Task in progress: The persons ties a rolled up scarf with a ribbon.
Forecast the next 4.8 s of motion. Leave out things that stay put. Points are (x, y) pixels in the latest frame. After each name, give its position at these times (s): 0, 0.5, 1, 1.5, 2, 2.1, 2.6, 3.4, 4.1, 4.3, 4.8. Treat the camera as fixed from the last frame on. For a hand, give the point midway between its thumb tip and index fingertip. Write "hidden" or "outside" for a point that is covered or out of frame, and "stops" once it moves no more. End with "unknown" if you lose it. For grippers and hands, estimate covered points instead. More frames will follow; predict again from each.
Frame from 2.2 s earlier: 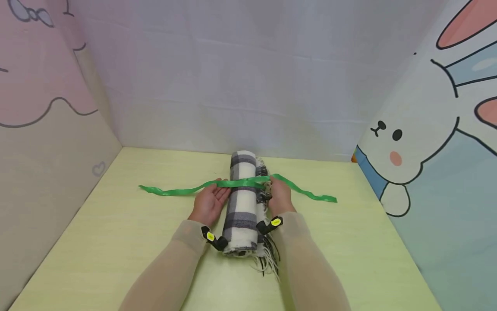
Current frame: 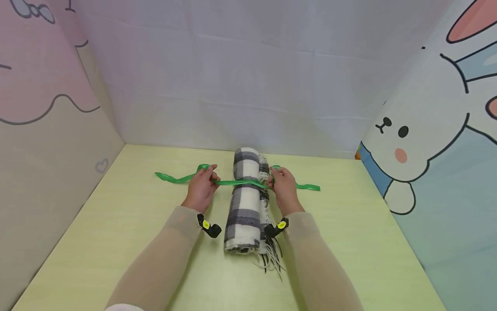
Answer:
green ribbon: (247, 182) (249, 182) (252, 174) (251, 164) (251, 164) (251, 164) (251, 166) (249, 167) (251, 175) stops
left hand: (213, 166) (240, 165) (254, 162) (254, 162) (252, 161) (252, 160) (249, 162) (249, 170) (245, 175) (246, 174) (250, 169)
right hand: (271, 171) (257, 167) (253, 166) (249, 172) (251, 167) (251, 167) (250, 171) stops

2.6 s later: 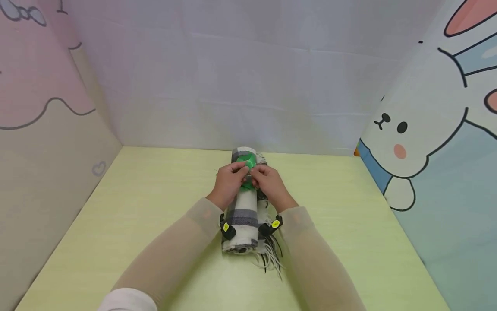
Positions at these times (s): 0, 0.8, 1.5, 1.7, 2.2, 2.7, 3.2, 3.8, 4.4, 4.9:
green ribbon: (248, 168) (247, 168) (249, 177) (249, 178) (248, 179) (250, 174) (250, 174) (251, 176) (248, 177) (248, 179)
left hand: (247, 164) (247, 172) (243, 177) (244, 176) (247, 170) (250, 160) (242, 165) (224, 164) (209, 166) (195, 169)
right hand: (248, 172) (249, 173) (251, 172) (250, 173) (248, 173) (255, 162) (268, 164) (283, 168) (300, 172) (306, 177)

